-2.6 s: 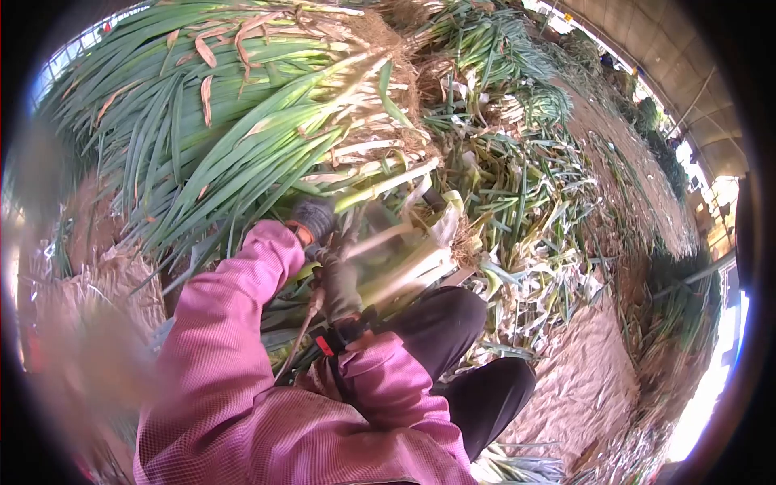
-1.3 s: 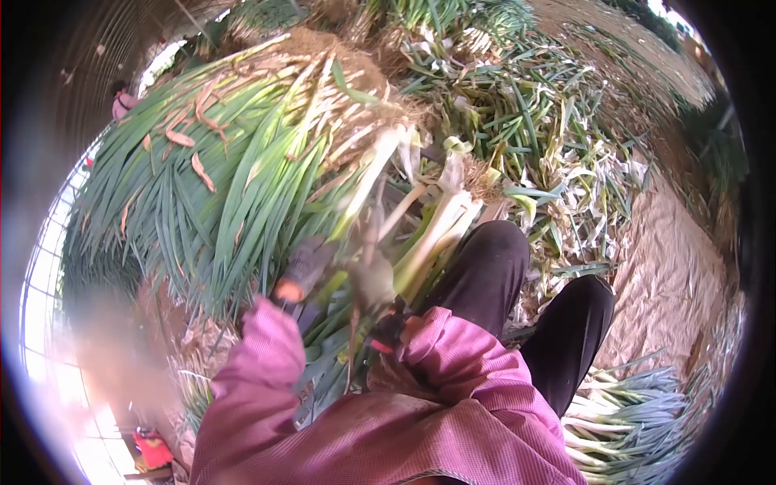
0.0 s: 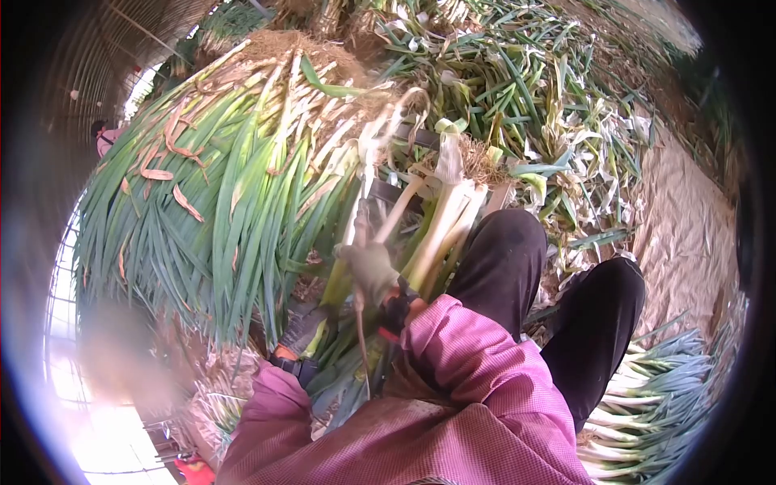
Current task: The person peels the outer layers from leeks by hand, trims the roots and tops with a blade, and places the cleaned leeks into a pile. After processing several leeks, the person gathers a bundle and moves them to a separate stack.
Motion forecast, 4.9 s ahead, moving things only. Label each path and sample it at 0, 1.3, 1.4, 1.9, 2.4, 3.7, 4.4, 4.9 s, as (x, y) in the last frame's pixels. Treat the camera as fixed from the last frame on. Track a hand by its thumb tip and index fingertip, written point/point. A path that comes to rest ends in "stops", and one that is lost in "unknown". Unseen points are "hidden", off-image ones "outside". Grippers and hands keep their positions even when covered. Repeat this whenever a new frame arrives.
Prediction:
air peeling gun with hose: (361, 249) (362, 244) (369, 242) (365, 258) (359, 260) (367, 251) (376, 237) (369, 240)
leek with pale stalk: (348, 242) (404, 207) stops
leek with white stalk: hidden (346, 161) (352, 169) (366, 172) (369, 185) (380, 189) (386, 184) (386, 193)
left hand: (328, 309)/(332, 308) (328, 207)/(315, 202) (331, 215)/(320, 211) (346, 222)/(334, 213) (350, 218)/(335, 205) (342, 208)/(339, 206) (350, 229)/(353, 224) (344, 243)/(350, 238)
right hand: (341, 248)/(349, 255) (342, 254)/(348, 259) (345, 248)/(351, 257) (340, 271)/(353, 273) (337, 270)/(348, 280) (343, 258)/(354, 264) (355, 247)/(363, 253) (350, 256)/(360, 257)

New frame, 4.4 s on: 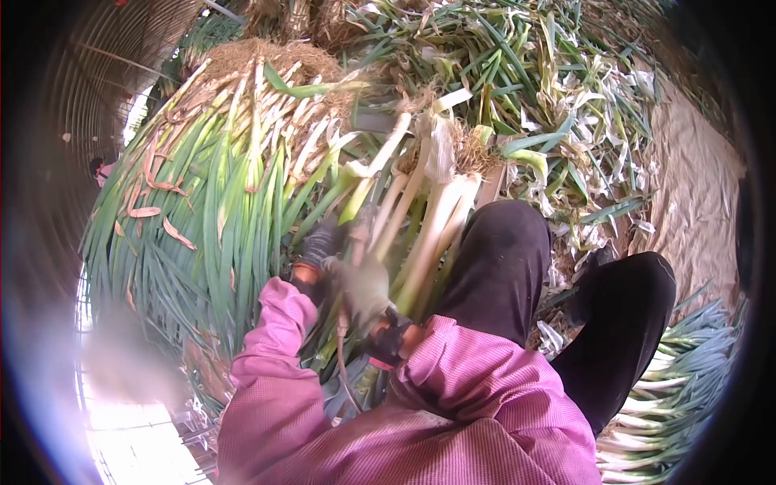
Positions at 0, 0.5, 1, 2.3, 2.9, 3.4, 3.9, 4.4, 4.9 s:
air peeling gun with hose: (356, 249) (349, 253) (355, 253) (366, 246) (370, 246) (363, 242) (333, 243) (339, 273) (340, 283)
leek with white stalk: (363, 188) (365, 196) (369, 198) (356, 208) (361, 227) (366, 220) stops
thick leafy leek: hidden hidden hidden hidden hidden (215, 126) (239, 152) (327, 197) (340, 195)
slender leek: hidden hidden hidden hidden hidden hidden (266, 156) (323, 160) (323, 160)
left hand: (337, 238)/(341, 231) (334, 252)/(340, 245) (341, 263)/(343, 256) (338, 261)/(341, 247) (342, 281)/(341, 278) (314, 242)/(308, 239) (254, 179)/(242, 175) (323, 263)/(319, 257) (333, 236)/(330, 229)
right hand: (334, 264)/(346, 267) (329, 274)/(344, 272) (332, 268)/(345, 265) (337, 263)/(346, 267) (342, 264)/(355, 269) (335, 264)/(349, 256) (308, 278)/(321, 271) (316, 308)/(328, 303) (312, 314)/(329, 315)

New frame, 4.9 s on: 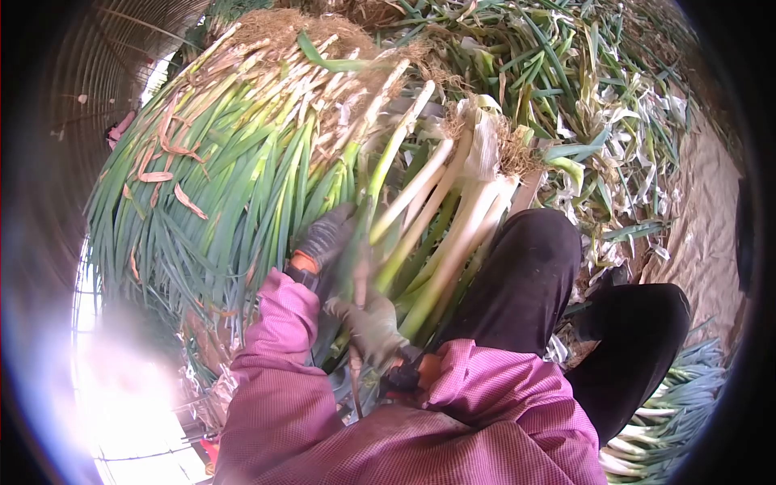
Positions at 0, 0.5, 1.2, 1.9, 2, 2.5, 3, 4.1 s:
air peeling gun with hose: (363, 273) (369, 272) (373, 254) (362, 238) (360, 233) (369, 218) (356, 241) (414, 239)
thick leafy leek: (377, 179) (395, 181) (378, 184) (351, 225) (348, 233) (346, 247) (328, 239) (335, 102)
left hand: (357, 221)/(354, 213) (365, 224)/(362, 212) (363, 233)/(354, 217) (337, 292)/(340, 277) (341, 299)/(343, 281) (341, 306)/(330, 287) (322, 286)/(328, 275) (331, 163)/(338, 155)
right hand: (330, 304)/(346, 305) (337, 307)/(355, 302) (341, 280)/(352, 284) (337, 259)/(347, 270) (339, 251)/(347, 264) (345, 225)/(356, 239) (338, 261)/(348, 271) (381, 238)/(400, 216)

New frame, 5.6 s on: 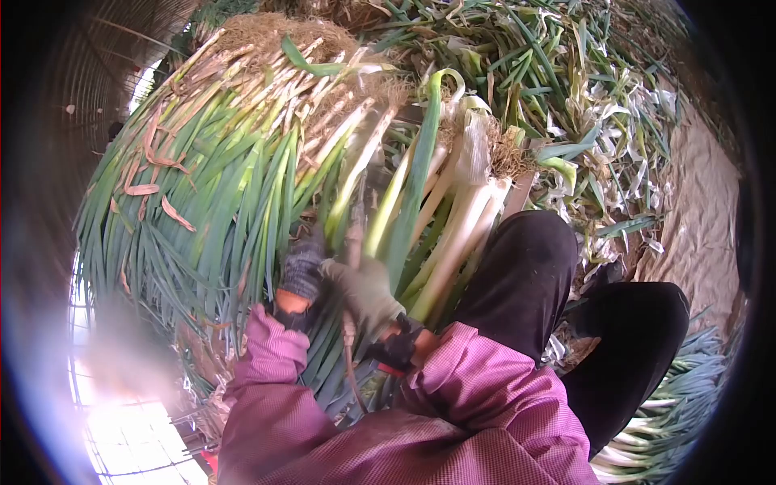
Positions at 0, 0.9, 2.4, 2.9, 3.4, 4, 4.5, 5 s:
air peeling gun with hose: (355, 242) (337, 295) (354, 283) (347, 267) (338, 258) (347, 246) (351, 251) (380, 245)
slender leek: (342, 200) (340, 240) (345, 239) (327, 257) (322, 268) (331, 279) (330, 262) (289, 246)
left hand: (326, 249)/(322, 231) (329, 300)/(313, 276) (330, 283)/(323, 269) (321, 334)/(328, 329) (315, 336)/(331, 333) (318, 314)/(341, 314) (314, 320)/(337, 323) (284, 311)/(314, 314)
right hand: (329, 265)/(339, 272) (315, 321)/(330, 321) (329, 309)/(341, 310) (325, 293)/(335, 302) (317, 281)/(328, 291) (324, 264)/(334, 278) (327, 272)/(336, 286) (339, 293)/(345, 253)

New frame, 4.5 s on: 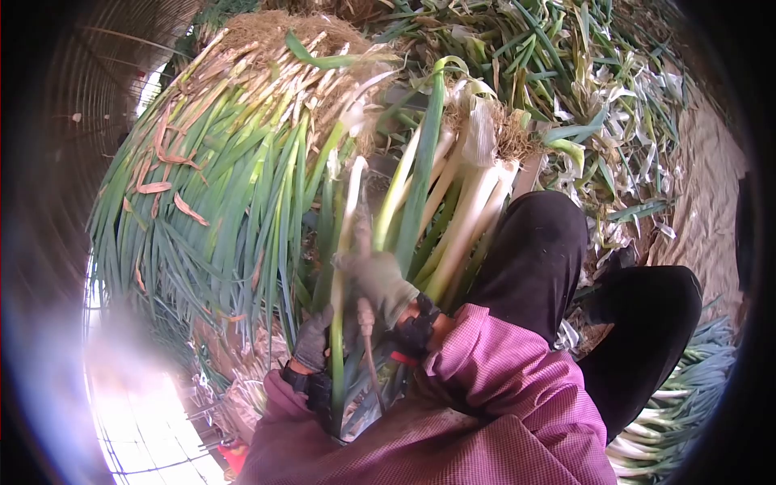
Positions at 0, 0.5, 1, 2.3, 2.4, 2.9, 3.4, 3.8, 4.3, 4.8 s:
air peeling gun with hose: (361, 236) (388, 226) (422, 243) (348, 249) (349, 249) (361, 249) (356, 237) (359, 236) (362, 229) (361, 210)
slender leek: (342, 249) (288, 247) (387, 214) (409, 246) stops
long thin leek: hidden hidden hidden (328, 181) (333, 190) (350, 207) (346, 215) (351, 224) stops
left hand: (326, 306)/(349, 309) (296, 296)/(325, 299) (390, 303)/(391, 291) (332, 233)/(310, 217) (334, 251)/(315, 226) (331, 281)/(323, 265) (337, 280)/(326, 270) (345, 294)/(332, 283) (343, 295)/(330, 284) (335, 305)/(328, 289)
right hand: (338, 257)/(347, 271) (349, 274)/(354, 237) (397, 233)/(397, 231) (328, 287)/(336, 290) (331, 284)/(339, 290) (337, 278)/(347, 287) (331, 259)/(344, 273) (331, 263)/(342, 270) (336, 250)/(341, 260) (336, 223)/(345, 232)

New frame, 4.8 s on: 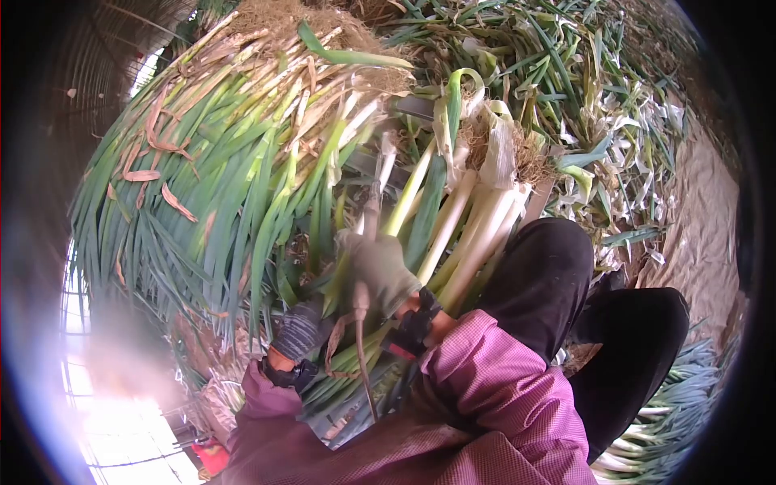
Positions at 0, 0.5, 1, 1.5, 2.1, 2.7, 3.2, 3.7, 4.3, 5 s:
air peeling gun with hose: (371, 222) (377, 223) (427, 255) (406, 227) (352, 237) (350, 257) (401, 284) (410, 360) (435, 343) (426, 376)
long thin leek: (356, 230) (353, 228) (374, 206) (432, 243) (432, 243) (432, 243) (432, 243) hidden hidden hidden
leek with loose skin: hidden hidden hidden (292, 159) (317, 144) (330, 198) (387, 255) (401, 318) (404, 386) (409, 351)
left hand: (330, 317)/(323, 300) (330, 316)/(334, 296) (357, 298)/(352, 272) (379, 344)/(387, 311) (319, 165)/(308, 166) (340, 250)/(326, 224) (370, 323)/(358, 288) (402, 325)/(391, 305) (399, 385)/(397, 371) (401, 367)/(394, 355)
right hand: (344, 235)/(350, 244) (352, 226)/(357, 238) (377, 296)/(389, 259) (368, 259)/(376, 250) (330, 278)/(335, 281) (330, 288)/(340, 299) (366, 321)/(367, 317) (374, 391)/(377, 374) (411, 354)/(406, 360) (397, 397)/(410, 396)

